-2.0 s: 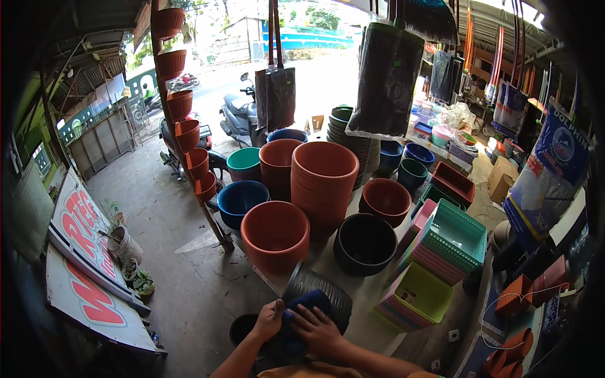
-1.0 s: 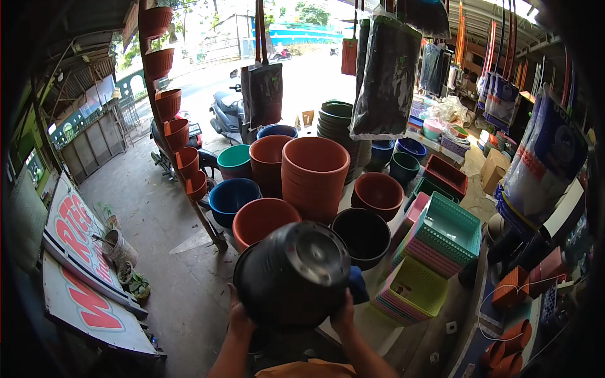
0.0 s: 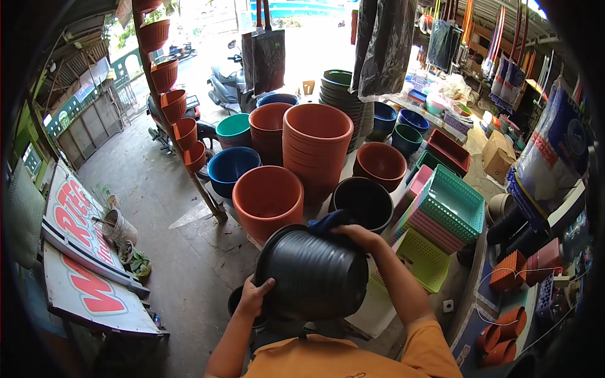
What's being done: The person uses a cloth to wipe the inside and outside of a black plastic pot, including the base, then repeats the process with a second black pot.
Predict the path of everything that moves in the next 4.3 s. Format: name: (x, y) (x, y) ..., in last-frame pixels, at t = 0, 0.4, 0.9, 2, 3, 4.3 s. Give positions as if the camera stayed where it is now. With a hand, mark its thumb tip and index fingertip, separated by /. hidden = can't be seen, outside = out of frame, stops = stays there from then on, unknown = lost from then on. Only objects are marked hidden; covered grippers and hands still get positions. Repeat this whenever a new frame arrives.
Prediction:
black plastic pot: (312, 272) (299, 261) (295, 264) (280, 255) (374, 187) (372, 196)
blue cloth: (329, 223) (359, 246) (319, 245) (344, 285) (366, 235) (367, 240)
left hand: (273, 280)/(275, 273) (266, 270)/(273, 266) (291, 282)/(285, 269) (258, 268)/(259, 260) (352, 226)/(358, 225) (360, 226)/(365, 216)
right hand: (333, 230)/(327, 235) (352, 252)/(336, 248) (309, 266)/(308, 235) (350, 295)/(350, 282) (367, 238)/(379, 220) (370, 236)/(377, 231)

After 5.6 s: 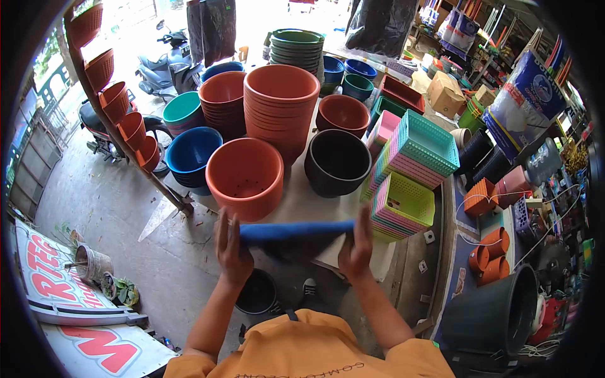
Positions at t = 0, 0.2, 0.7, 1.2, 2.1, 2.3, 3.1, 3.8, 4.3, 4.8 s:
blue cloth: (295, 236) (297, 279) (291, 267) (280, 278) (266, 273) (264, 274) (273, 267) (265, 266) (264, 258) (248, 245)
left hand: (239, 239)/(238, 219) (265, 277)/(274, 271) (274, 264)/(279, 261) (269, 269)/(278, 267) (264, 279)/(265, 270) (262, 277)/(257, 265) (252, 265)/(239, 264) (264, 287)/(271, 274) (256, 255)/(272, 253) (220, 241)/(248, 236)
right hand: (345, 236)/(346, 215) (332, 282)/(327, 275) (304, 287)/(298, 276) (279, 272)/(282, 265) (273, 278)/(274, 265) (274, 275)/(275, 263) (301, 263)/(303, 255) (260, 254)/(253, 244) (272, 231)/(262, 223) (258, 280)/(249, 270)

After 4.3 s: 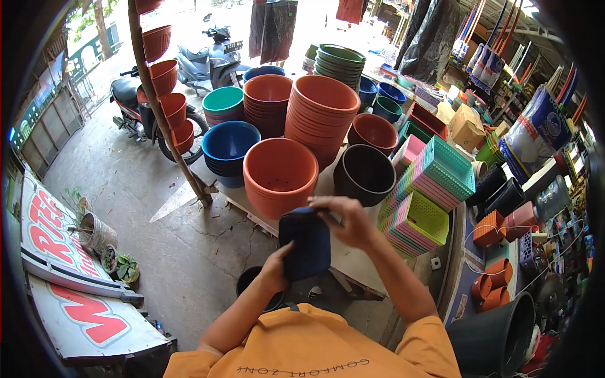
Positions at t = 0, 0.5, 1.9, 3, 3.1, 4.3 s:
blue cloth: (304, 243) (289, 230) (293, 265) (299, 272) (301, 273) (304, 267)
left hand: (293, 242)/(306, 243) (262, 222)/(288, 222) (283, 251)/(285, 251) (292, 270)/(288, 255) (296, 273)/(292, 260) (293, 250)/(293, 245)
right hand: (322, 215)/(315, 206) (294, 264)/(286, 253) (302, 252)/(299, 251) (316, 255)/(317, 254) (316, 256)/(318, 254) (328, 246)/(327, 240)

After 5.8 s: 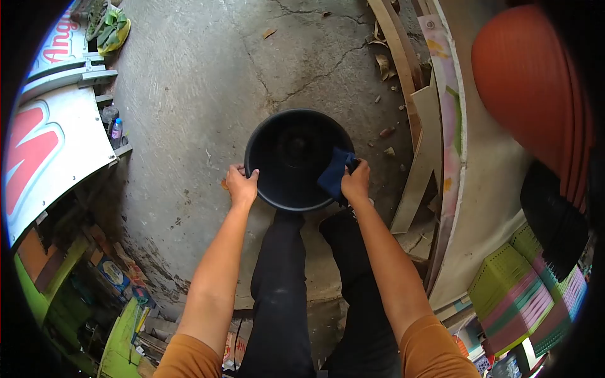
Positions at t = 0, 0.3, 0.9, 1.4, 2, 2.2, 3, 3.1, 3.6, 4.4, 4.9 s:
black plastic pot: (300, 160) (300, 160) (304, 167) outside hidden hidden hidden hidden hidden hidden hidden
blue cloth: (337, 174) (336, 174) (344, 183) (409, 283) outside hidden hidden hidden hidden hidden hidden
left hand: (255, 172)/(241, 167) (258, 169)/(245, 168) (257, 177)/(259, 158) outside/(251, 356) unknown
right hand: (345, 169)/(359, 160) (345, 170)/(361, 164) (356, 177)/(367, 170) (434, 285)/(424, 265) outside unknown

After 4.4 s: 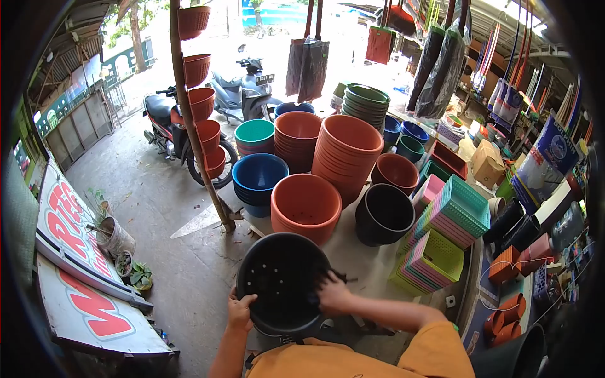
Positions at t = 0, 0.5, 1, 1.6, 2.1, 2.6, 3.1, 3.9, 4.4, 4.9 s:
black plastic pot: (285, 283) (307, 282) (293, 288) (279, 279) (286, 296) (277, 284) (307, 282) (310, 281) (295, 257) (356, 296)
blue cloth: (324, 286) (264, 282) (320, 245) (292, 326) (328, 296) (308, 291) (296, 297) (315, 289) (327, 284) (343, 269)
left hand: (256, 298)/(249, 284) (250, 292)/(266, 282) (262, 304)/(259, 283) (280, 305)/(276, 306) (274, 331)/(280, 323) (291, 312)/(293, 303) (268, 283)/(278, 289) (246, 275)/(270, 275) (247, 263)/(272, 256) (329, 291)/(328, 294)
right hand: (323, 305)/(313, 286) (261, 301)/(261, 276) (315, 258)/(323, 237) (293, 314)/(290, 320) (325, 295)/(338, 283) (302, 296)/(319, 280) (294, 327)/(278, 301) (347, 256)/(334, 258) (310, 302)/(323, 279) (347, 284)/(340, 260)

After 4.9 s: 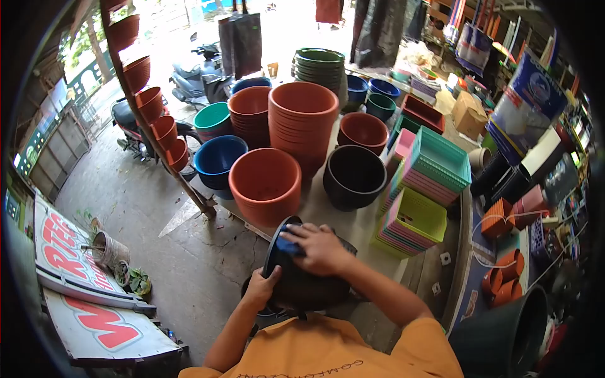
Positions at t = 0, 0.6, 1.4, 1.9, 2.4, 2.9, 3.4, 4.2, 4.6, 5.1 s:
black plastic pot: (310, 271) (327, 256) (327, 268) (331, 257) (354, 192) (360, 158) (354, 174) stops
blue cloth: (289, 244) (388, 249) (372, 233) (394, 264) (387, 219) (379, 175) (367, 189) (371, 233) (358, 291) (344, 309)
left hand: (280, 268)/(284, 271) (303, 262)/(309, 259) (315, 275)/(311, 269) (333, 270)/(326, 266) (363, 233)/(365, 232) (359, 181)/(360, 179) (353, 196)/(353, 189) (352, 216)/(358, 202) (294, 297)/(289, 293) (262, 341)/(258, 340)
right hand: (295, 260)/(286, 235) (381, 247)/(370, 237) (372, 234)/(365, 234) (398, 264)/(387, 262) (378, 240)/(379, 212) (371, 187)/(376, 167) (358, 198)/(363, 182) (383, 232)/(372, 229) (363, 288)/(359, 289) (345, 302)/(346, 303)

